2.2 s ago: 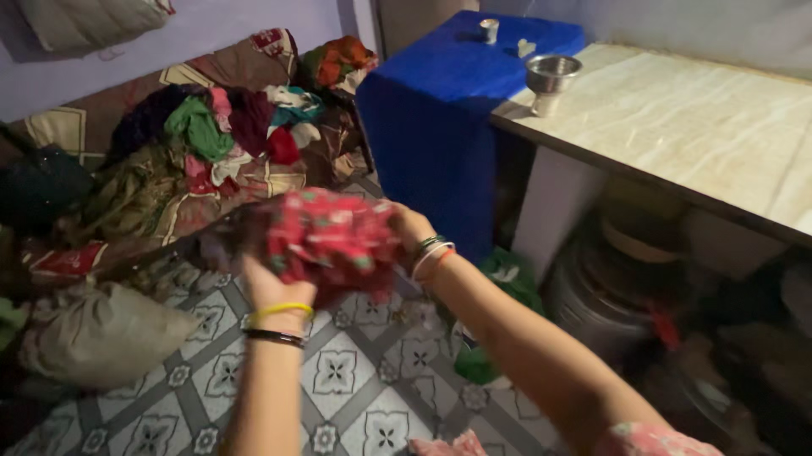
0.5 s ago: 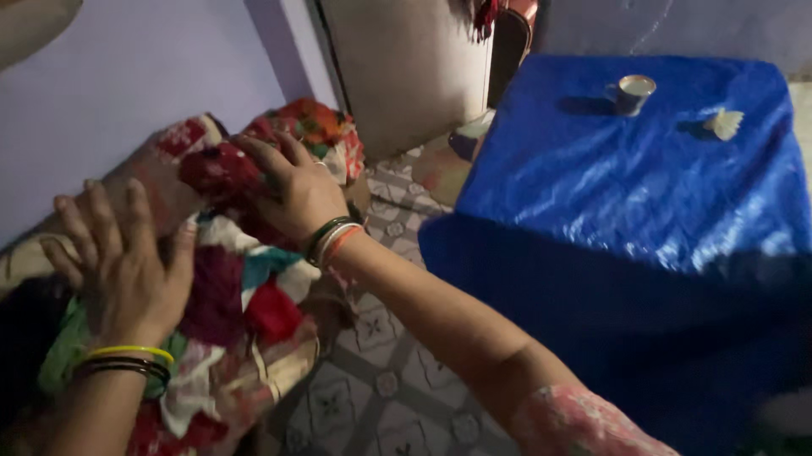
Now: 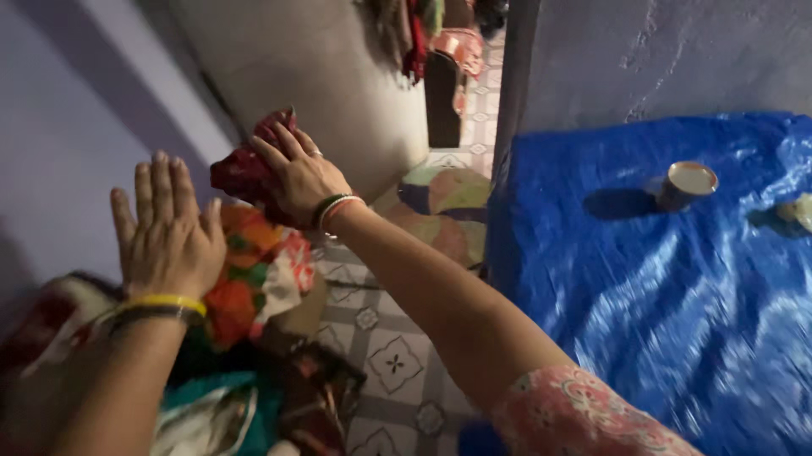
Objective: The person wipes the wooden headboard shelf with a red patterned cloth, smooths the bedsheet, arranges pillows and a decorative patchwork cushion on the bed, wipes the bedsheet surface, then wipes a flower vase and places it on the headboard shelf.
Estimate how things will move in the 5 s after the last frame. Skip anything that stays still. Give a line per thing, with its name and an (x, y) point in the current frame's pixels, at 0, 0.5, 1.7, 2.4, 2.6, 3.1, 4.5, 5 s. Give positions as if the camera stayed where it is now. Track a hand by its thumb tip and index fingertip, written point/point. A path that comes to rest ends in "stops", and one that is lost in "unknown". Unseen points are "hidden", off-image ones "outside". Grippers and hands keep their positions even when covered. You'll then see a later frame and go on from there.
red patterned cloth: (258, 171) (375, 78) outside outside outside outside outside outside
left hand: (217, 204)/(177, 159) (347, 76)/(332, 50) outside outside outside outside outside outside
right hand: (268, 190)/(257, 137) (379, 85)/(376, 54) outside outside outside outside outside outside

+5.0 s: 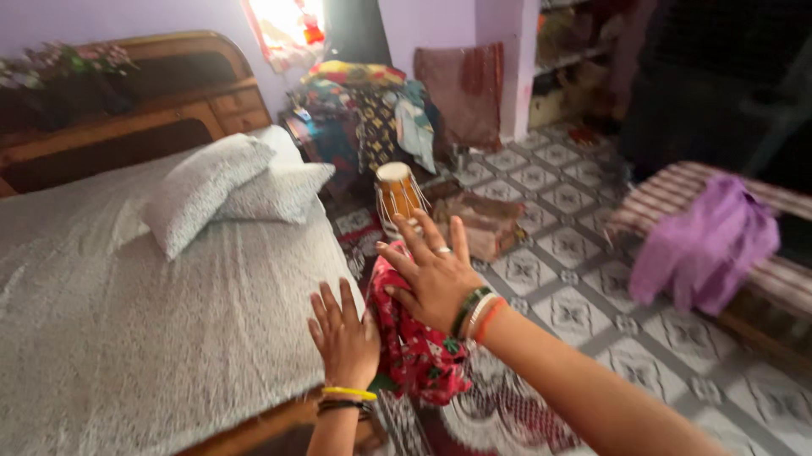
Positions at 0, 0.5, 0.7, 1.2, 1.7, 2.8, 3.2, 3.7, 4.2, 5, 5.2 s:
red patterned cloth: (412, 336) (420, 207) (415, 236) (363, 167) (346, 144) (276, 107) (245, 106) (219, 107) (208, 104) (234, 95) (228, 100)
left hand: (369, 312)/(341, 280) (424, 279)/(406, 247) (387, 253)/(380, 245) (331, 180)/(341, 170) (323, 151)/(336, 145) (262, 140)/(266, 134) (238, 146)/(229, 148) (219, 176)/(196, 171) (221, 171)/(199, 165) (231, 112)/(217, 107) (223, 121)/(210, 117)
right hand: (391, 291)/(384, 245) (391, 197)/(381, 164) (395, 217)/(376, 187) (393, 181)/(385, 187) (350, 144)/(342, 147) (281, 129)/(272, 111) (248, 131)/(238, 115) (224, 147)/(206, 131) (212, 138)/(195, 123) (233, 115)/(226, 110) (227, 120)/(223, 119)

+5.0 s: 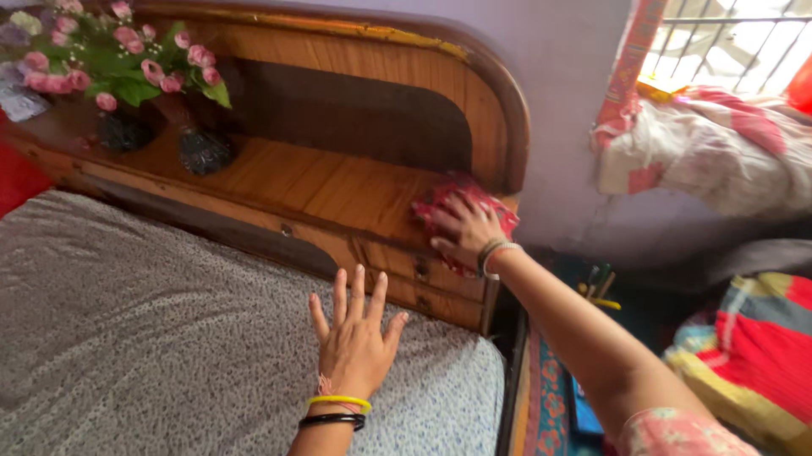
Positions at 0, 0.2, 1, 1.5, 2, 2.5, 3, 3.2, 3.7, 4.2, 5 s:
red patterned cloth: (463, 218) (446, 205) (432, 208) (426, 221) stops
white pillow with blue floral print: outside outside outside outside outside outside outside outside (274, 455) outside (351, 307)
left hand: (401, 318)/(378, 275) (382, 302)/(360, 266) (375, 330)/(348, 290) outside outside outside outside outside outside outside (291, 387)/(313, 385)
right hand: (437, 248)/(433, 215) (422, 240)/(420, 218) (412, 227)/(404, 205) (305, 435)/(299, 402) outside outside outside (233, 424)/(246, 431) (432, 380)/(414, 403) (398, 383)/(439, 359) (459, 320)/(452, 300)

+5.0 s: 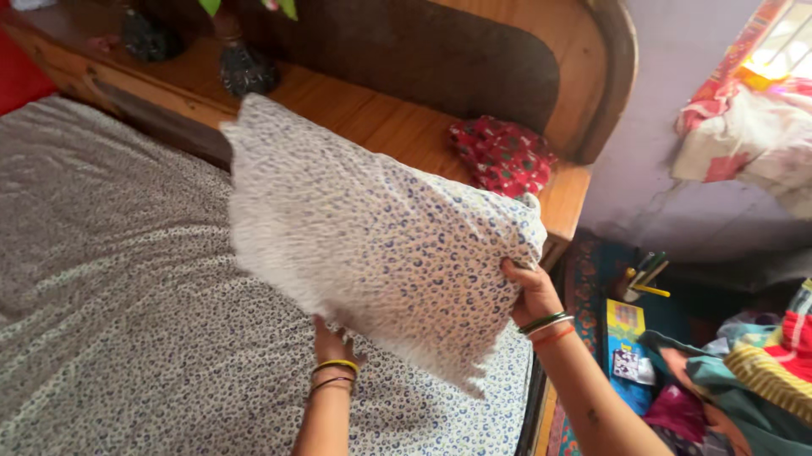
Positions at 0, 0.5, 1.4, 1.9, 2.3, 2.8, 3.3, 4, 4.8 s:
white pillow with blue floral print: (381, 247) (400, 253) (397, 243) stops
white pillow with blue floral print: outside outside outside outside outside outside outside outside (198, 449)
left hand: (311, 319)/(329, 321) (324, 318)/(336, 318) outside outside outside outside outside outside outside
right hand: (506, 268)/(497, 248) (501, 255)/(551, 234) outside outside outside outside outside (69, 441)/(114, 345) outside/(48, 395)

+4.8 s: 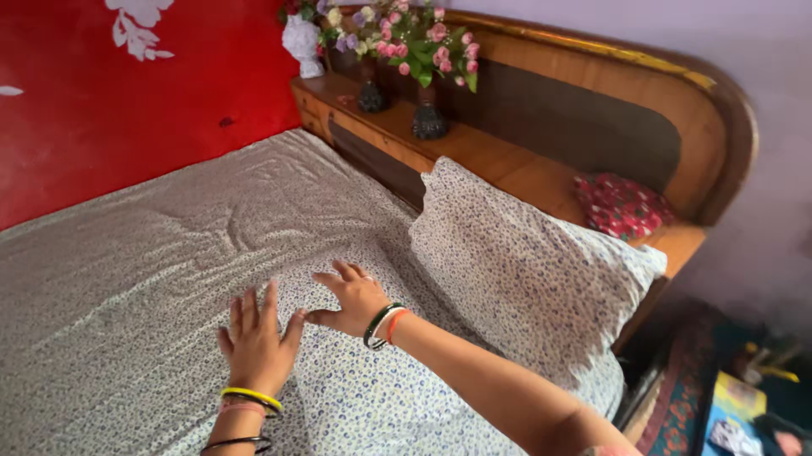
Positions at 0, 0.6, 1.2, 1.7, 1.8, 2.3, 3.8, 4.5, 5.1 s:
white pillow with blue floral print: (374, 361) (374, 361) (374, 361) (368, 344) (361, 343) (359, 252) (383, 180) stops
left hand: (303, 316)/(270, 283) (246, 352)/(220, 313) (300, 371)/(274, 340) (336, 383)/(330, 372) (326, 371)/(318, 370) (321, 294)/(335, 295) (333, 333)/(304, 333) (339, 373)/(304, 341) (344, 387)/(309, 341)
right hand: (309, 323)/(316, 274) (246, 405)/(249, 319) (329, 375)/(353, 318) (418, 375)/(449, 354) (425, 373)/(452, 369) (385, 206)/(389, 203) (365, 322)/(367, 294) (346, 367)/(356, 325) (353, 391)/(372, 341)

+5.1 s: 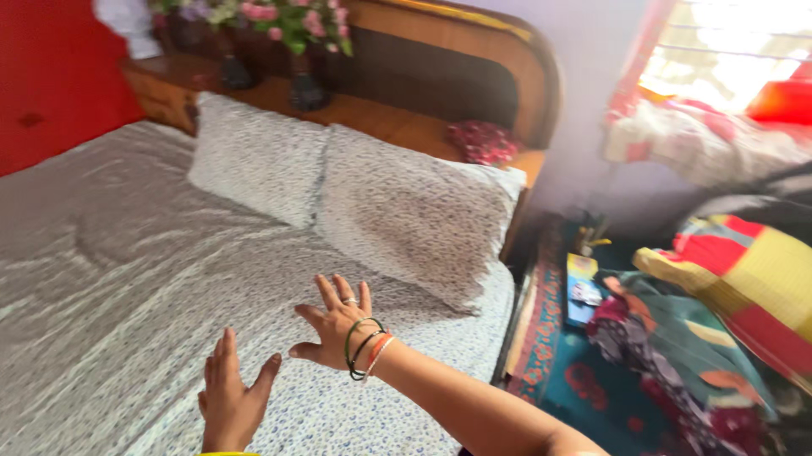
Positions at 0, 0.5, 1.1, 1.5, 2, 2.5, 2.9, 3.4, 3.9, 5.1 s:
yellow and red patchwork cushion: (742, 285) (742, 285) (742, 285) (742, 285) (742, 285) (742, 285) outside outside (444, 251) (296, 402)
left hand: (279, 361)/(227, 331) (372, 308)/(339, 265) (377, 316)/(346, 271) (443, 316)/(416, 266) (630, 344)/(628, 279) (696, 381)/(707, 324) (669, 343)/(667, 289) (674, 298)/(649, 263) (445, 220)/(458, 226) (230, 391)/(252, 382)
right hand: (292, 356)/(299, 308) (380, 297)/(391, 260) (377, 301)/(385, 267) (454, 319)/(471, 284) (662, 331)/(703, 322) outside/(783, 400) outside/(772, 378) outside (472, 247)/(455, 259) (311, 395)/(299, 369)

